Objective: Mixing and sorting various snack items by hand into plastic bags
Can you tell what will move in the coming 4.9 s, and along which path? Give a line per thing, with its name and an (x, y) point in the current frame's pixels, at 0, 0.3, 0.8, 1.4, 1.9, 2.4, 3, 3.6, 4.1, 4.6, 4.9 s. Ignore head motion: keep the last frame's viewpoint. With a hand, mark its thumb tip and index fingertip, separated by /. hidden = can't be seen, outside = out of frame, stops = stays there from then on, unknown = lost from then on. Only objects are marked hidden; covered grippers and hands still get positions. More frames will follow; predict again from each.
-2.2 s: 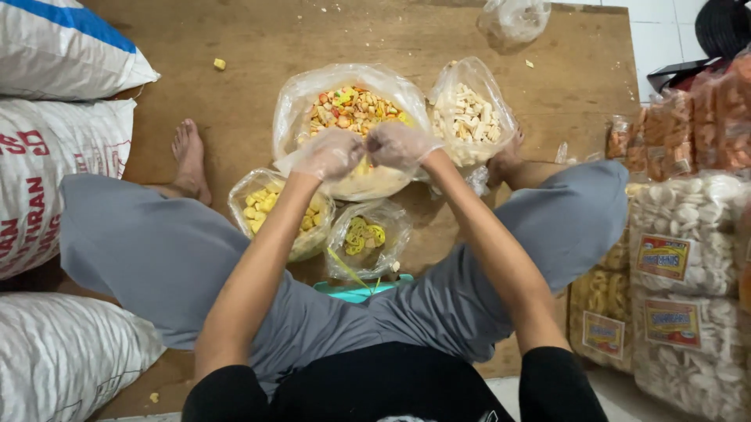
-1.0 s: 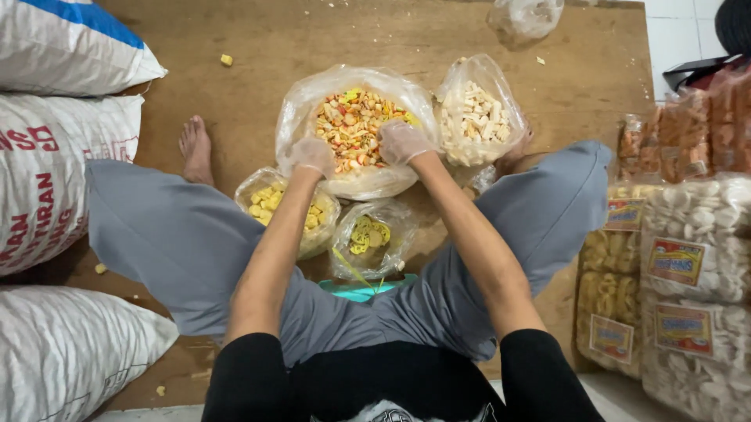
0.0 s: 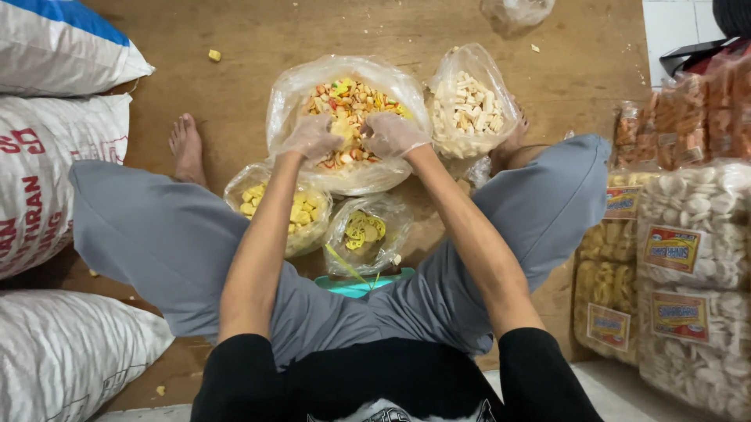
handful of round yellow crackers: (345, 128) (354, 131) (364, 126) (367, 152) hidden hidden hidden hidden hidden hidden hidden
left hand: (346, 141)/(335, 128) (353, 150)/(354, 125) (363, 141)/(365, 125) (366, 159)/(361, 168) (377, 195)/(368, 196) (371, 157)/(361, 164) (353, 152)/(352, 154) (357, 162)/(358, 163) (373, 214)/(365, 211) (364, 158)/(364, 156) (353, 145)/(354, 135)
right hand: (366, 143)/(364, 135) (365, 145)/(364, 130) (366, 125)/(370, 121) (365, 154)/(368, 151) (370, 231)/(381, 222) (365, 160)/(374, 155) (356, 161)/(360, 158) (361, 178)/(373, 170) (362, 237)/(369, 229) (376, 170)/(385, 170) (360, 141)/(366, 132)

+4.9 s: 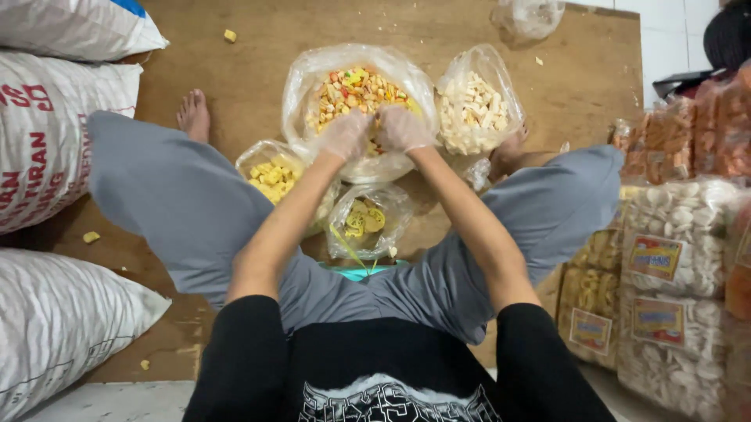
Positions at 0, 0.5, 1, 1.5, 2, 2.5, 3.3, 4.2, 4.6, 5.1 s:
handful of round yellow crackers: hidden hidden hidden hidden hidden hidden hidden hidden (374, 115) (379, 182)
left hand: (364, 136)/(366, 126) (362, 134)/(371, 129) (366, 136)/(365, 136) (379, 171)/(372, 176) (383, 215)/(373, 209) (379, 184)/(376, 181) (356, 137)/(361, 135) (370, 132)/(370, 133) (367, 114)/(374, 109) (373, 190)/(371, 193)
right hand: (372, 131)/(379, 123) (370, 136)/(379, 134) (374, 130)/(373, 123) (386, 173)/(385, 165) (385, 210)/(391, 209) (383, 193)/(395, 186) (355, 141)/(359, 131) (371, 132)/(367, 122) (376, 130)/(379, 127) (385, 192)/(387, 191)

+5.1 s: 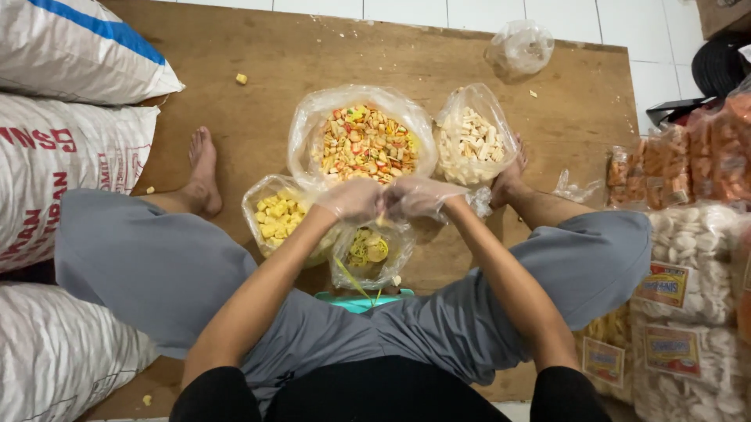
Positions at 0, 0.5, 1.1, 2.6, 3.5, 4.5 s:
left hand: (377, 217)/(375, 219) (378, 245)/(377, 231) (351, 181)/(357, 177) (373, 235)/(374, 235) (342, 167)/(346, 161) (361, 157)/(364, 156)
right hand: (388, 219)/(391, 218) (400, 229)/(397, 224) (372, 189)/(372, 184) (387, 243)/(389, 238) (371, 171)/(371, 160) (367, 151)/(369, 151)

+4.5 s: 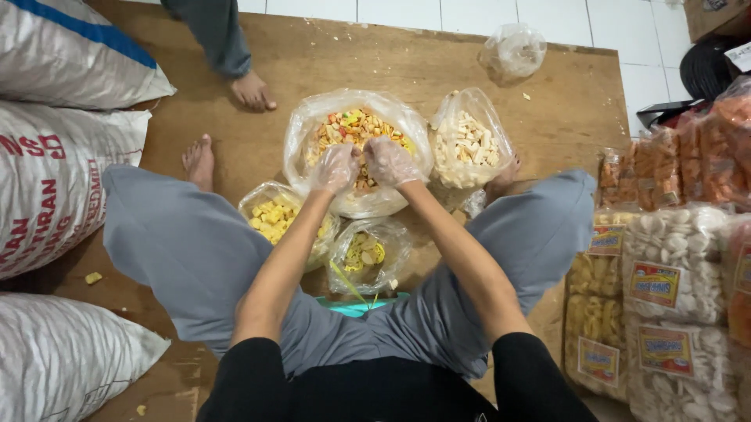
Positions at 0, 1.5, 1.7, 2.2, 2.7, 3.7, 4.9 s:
left hand: (358, 160)/(361, 159) (359, 179)/(353, 178) (347, 175)/(341, 172) (349, 178)/(349, 174) (350, 165)/(355, 159) (360, 173)/(359, 167) (352, 208)/(351, 209)
right hand: (364, 154)/(366, 154) (370, 180)/(371, 173) (376, 179)/(376, 159) (383, 181)/(381, 168) (383, 165)/(379, 154) (368, 174)/(365, 163) (386, 229)/(379, 224)

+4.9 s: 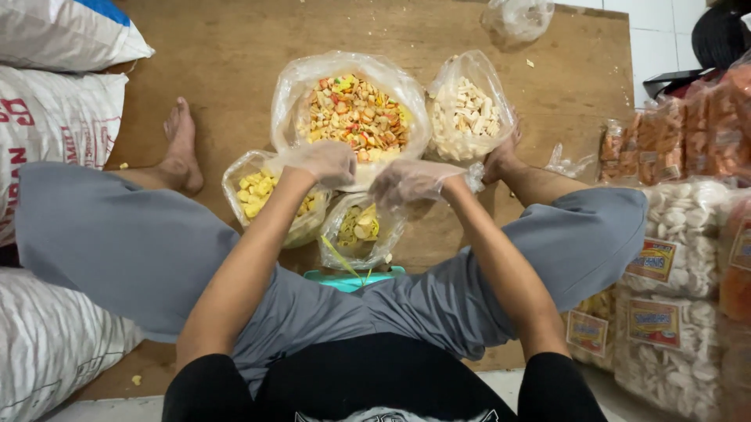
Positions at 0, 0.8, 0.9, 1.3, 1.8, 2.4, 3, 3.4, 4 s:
left hand: (348, 184)/(346, 184) (340, 165)/(334, 164) (336, 164)/(333, 165) (335, 171)/(332, 173) (346, 171)/(344, 172) (352, 155)/(351, 159) (354, 166)/(352, 163) (362, 147)/(357, 150) (352, 198)/(350, 199)
right hand: (383, 206)/(375, 201) (379, 159)/(381, 156) (376, 158)/(382, 158) (370, 203)/(375, 198) (378, 169)/(380, 160) (377, 161)/(370, 155) (362, 162)/(362, 154) (359, 141)/(367, 136) (380, 205)/(373, 203)

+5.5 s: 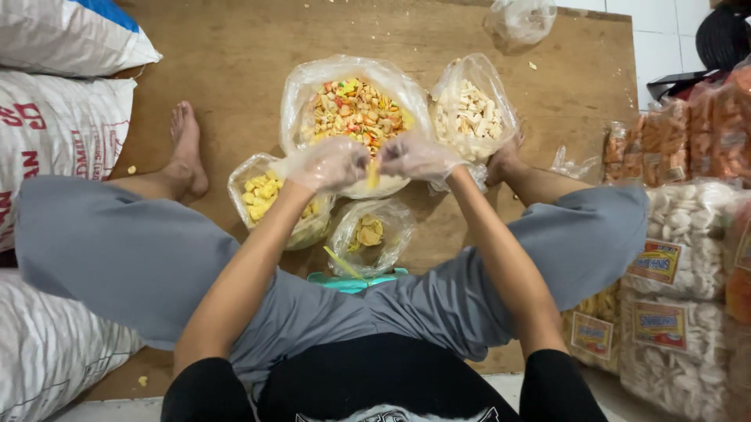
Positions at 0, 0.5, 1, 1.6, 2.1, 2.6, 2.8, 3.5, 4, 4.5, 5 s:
left hand: (360, 177)/(362, 176) (349, 177)/(352, 178) (347, 167)/(346, 167) (348, 163)/(350, 164) (366, 160)/(369, 150) (383, 232)/(378, 224) (371, 222)/(365, 216) (340, 200)/(339, 191) (353, 119)/(351, 118) (354, 106)/(351, 99) (352, 96)/(353, 97)
right hand: (380, 172)/(383, 173) (376, 175)/(374, 173) (355, 176)/(361, 171) (350, 171)/(355, 168) (368, 153)/(372, 152) (389, 219)/(392, 216) (392, 219)/(394, 216) (384, 213)/(374, 197) (357, 103)/(361, 104) (350, 99)/(353, 95) (354, 107)/(357, 98)

